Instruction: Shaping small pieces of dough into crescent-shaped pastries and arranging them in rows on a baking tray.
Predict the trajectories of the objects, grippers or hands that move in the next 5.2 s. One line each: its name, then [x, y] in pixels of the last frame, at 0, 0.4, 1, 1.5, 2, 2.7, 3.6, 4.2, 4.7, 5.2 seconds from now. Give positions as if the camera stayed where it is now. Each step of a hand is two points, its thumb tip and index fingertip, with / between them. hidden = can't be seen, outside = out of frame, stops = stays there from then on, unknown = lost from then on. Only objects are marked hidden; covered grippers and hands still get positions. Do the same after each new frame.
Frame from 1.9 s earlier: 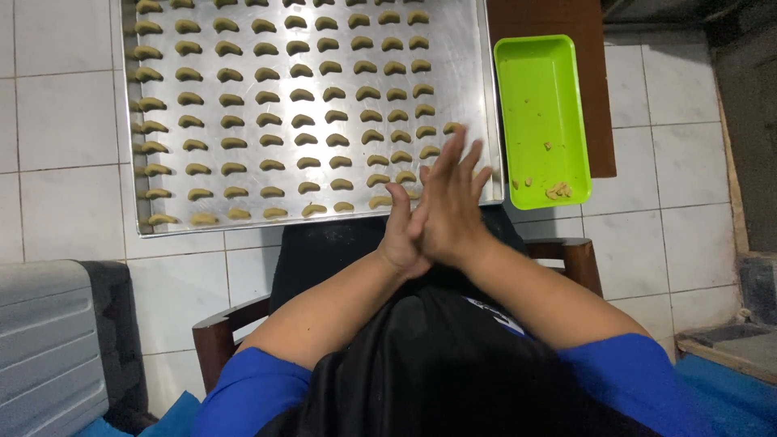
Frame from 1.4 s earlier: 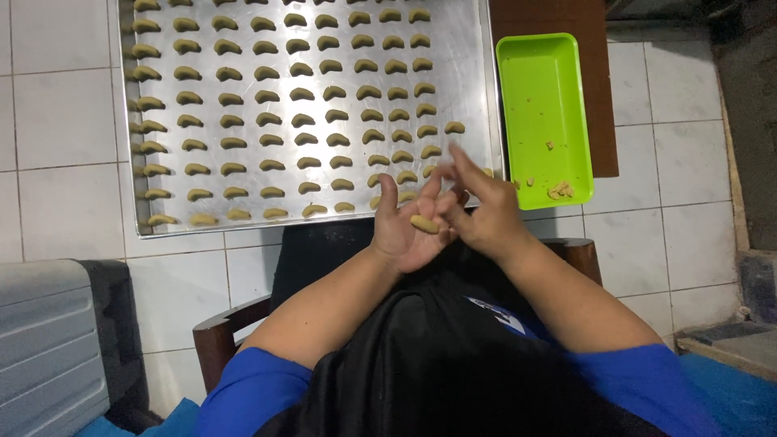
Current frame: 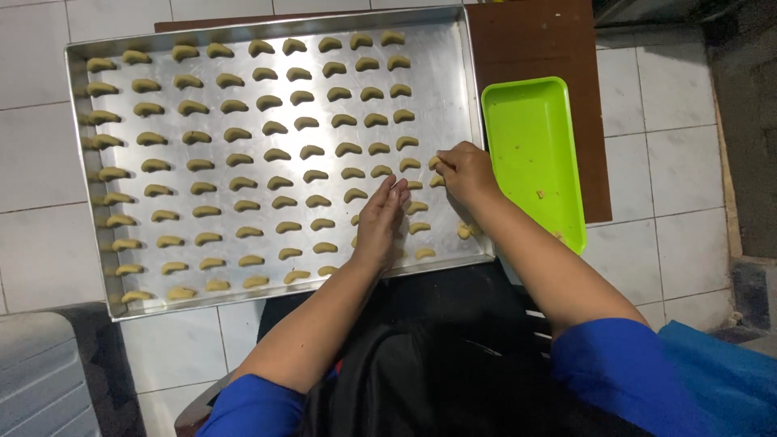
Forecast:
small dough piece: [465, 232] [465, 232] [465, 232] [465, 232] [465, 232] [465, 232] [461, 235] [420, 296] hidden hidden
left hand: [395, 190]/[390, 175] [397, 186]/[393, 173] [398, 189]/[392, 174] [395, 188]/[389, 174] [396, 188]/[390, 175] [391, 188]/[385, 175] [407, 202]/[406, 189] [392, 229]/[443, 230] [381, 245]/[463, 239] [369, 247]/[437, 243]
right hand: [438, 163]/[436, 152] [445, 169]/[444, 154] [440, 185]/[440, 178] [440, 187]/[443, 172] [438, 192]/[437, 184] [435, 163]/[431, 157] [457, 238]/[455, 230] [418, 289]/[413, 270] [407, 292]/[422, 220] [384, 379]/[396, 279]

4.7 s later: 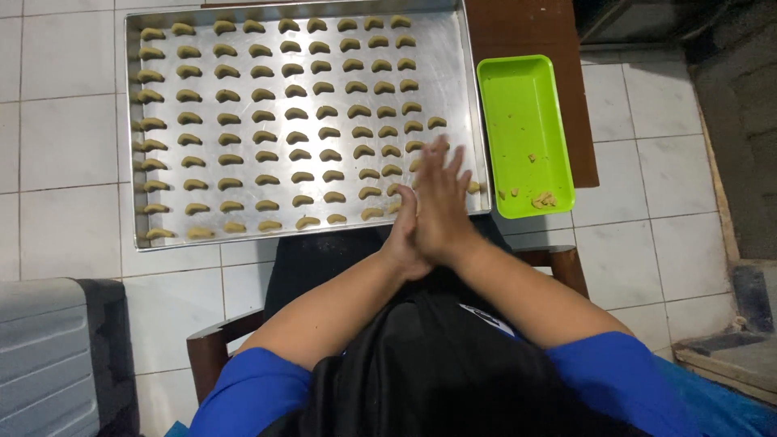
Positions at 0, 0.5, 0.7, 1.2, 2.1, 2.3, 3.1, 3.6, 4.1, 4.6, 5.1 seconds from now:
left hand: [390, 159]/[462, 166] [379, 176]/[440, 178] [396, 178]/[470, 182] [394, 203]/[431, 185] [368, 175]/[439, 163] [372, 281]/[419, 169] [376, 271]/[420, 162] [377, 176]/[446, 156] [371, 177]/[445, 158] [377, 177]/[447, 175] [380, 176]/[423, 174]
right hand: [411, 223]/[426, 147] [389, 294]/[402, 199] [410, 217]/[449, 147] [385, 294]/[403, 203] [407, 207]/[441, 155] [392, 250]/[432, 165] [391, 233]/[437, 156] [401, 216]/[429, 165] [404, 215]/[444, 148] [392, 230]/[427, 152] [415, 223]/[417, 208]

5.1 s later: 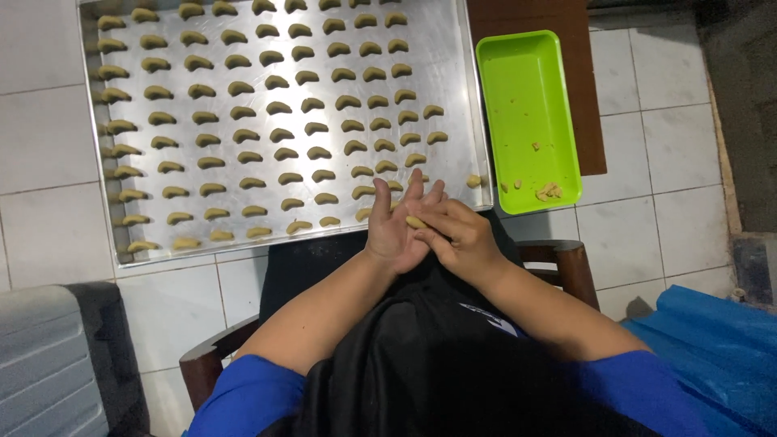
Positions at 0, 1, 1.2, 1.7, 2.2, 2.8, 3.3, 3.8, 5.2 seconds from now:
small dough piece: [416, 222] [442, 159] stops
small dough piece: [474, 181] hidden hidden hidden [409, 212] hidden hidden hidden hidden
left hand: [370, 180]/[417, 171] [401, 156]/[400, 146] [398, 154]/[397, 147] [404, 157]/[403, 149] [380, 163]/[432, 168] [380, 314]/[389, 194] [358, 175]/[435, 166] [371, 186]/[435, 175] [380, 186]/[456, 180]
right hand: [410, 231]/[412, 214] [445, 163]/[440, 153] [443, 163]/[438, 153] [471, 199]/[471, 191] [399, 231]/[402, 203] [388, 249]/[415, 173] [396, 242]/[424, 168] [386, 236]/[411, 162] [387, 199]/[451, 137]

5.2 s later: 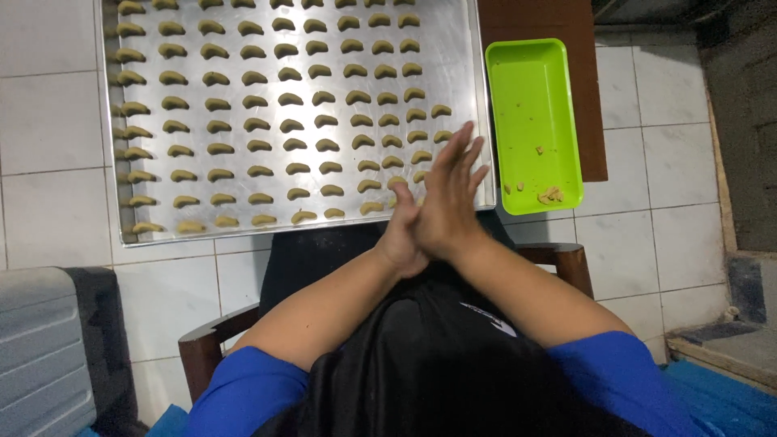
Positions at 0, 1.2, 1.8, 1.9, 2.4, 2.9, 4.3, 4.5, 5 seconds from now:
small dough piece: hidden hidden hidden hidden hidden [408, 214] [436, 95] [436, 96] [440, 90]
left hand: [389, 175]/[462, 175] [378, 175]/[455, 169] [373, 176]/[441, 157] [384, 244]/[440, 150] [367, 178]/[444, 161] [362, 166]/[426, 164] [418, 150]/[418, 140] [419, 150]/[418, 140] [419, 156]/[417, 146]
right hand: [394, 189]/[460, 131] [371, 234]/[420, 161] [406, 198]/[452, 132] [394, 232]/[435, 153] [390, 212]/[427, 155] [409, 224]/[429, 162] [439, 99]/[437, 90] [438, 101]/[437, 90] [480, 122]/[477, 110]

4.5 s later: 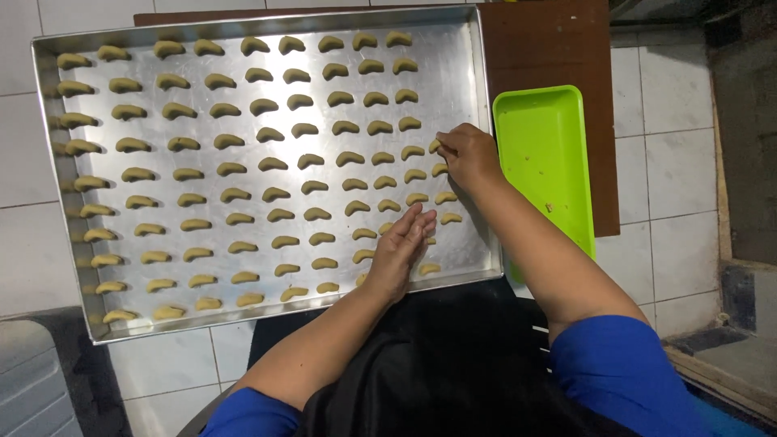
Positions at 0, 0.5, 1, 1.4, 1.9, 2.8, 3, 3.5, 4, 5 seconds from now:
clump of dough scraps: hidden hidden [550, 256] [544, 242] [504, 244] [522, 208] [526, 214] [536, 229] [545, 244] [529, 193]
left hand: [420, 224]/[417, 203] [420, 230]/[417, 209] [433, 247]/[426, 226] [439, 251]/[430, 230] [437, 248]/[428, 228] [432, 246]/[423, 227] [432, 246]/[424, 227] [430, 245]/[424, 226] stops
right hand: [438, 148]/[436, 137] [485, 180]/[482, 168] [553, 259]/[569, 241] [542, 255]/[551, 238] [505, 258]/[501, 243] [525, 207]/[525, 200] [517, 224]/[506, 204] [544, 269]/[541, 247] [545, 265]/[545, 238] [533, 196]/[534, 180]

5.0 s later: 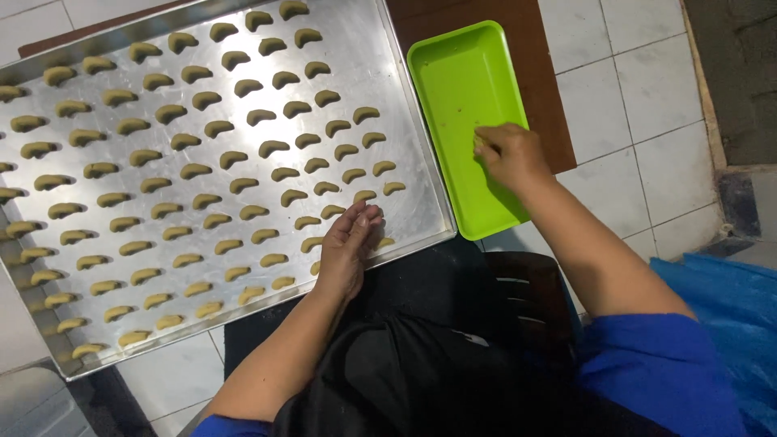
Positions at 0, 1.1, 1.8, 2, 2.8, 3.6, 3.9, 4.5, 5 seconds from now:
clump of dough scraps: [478, 144] [467, 153] hidden hidden hidden [356, 300] [356, 293] [355, 280] [358, 281]
lime green plastic tray: [471, 129] [478, 148] [481, 147] [477, 150] [481, 192] stops
left hand: [367, 216]/[364, 201] [351, 216]/[348, 196] [348, 250]/[346, 224] [356, 253]/[354, 225] [347, 239]/[383, 220] [330, 257]/[353, 226] [344, 243]/[368, 224] [307, 246]/[361, 226] [298, 251]/[363, 226]
right hand: [479, 148]/[476, 130] [470, 152]/[463, 140] [471, 153]/[467, 134] [468, 131]/[464, 118] [360, 297]/[349, 297] [349, 311]/[343, 306] [357, 293]/[351, 290] [416, 224]/[411, 207] [400, 251]/[395, 243]

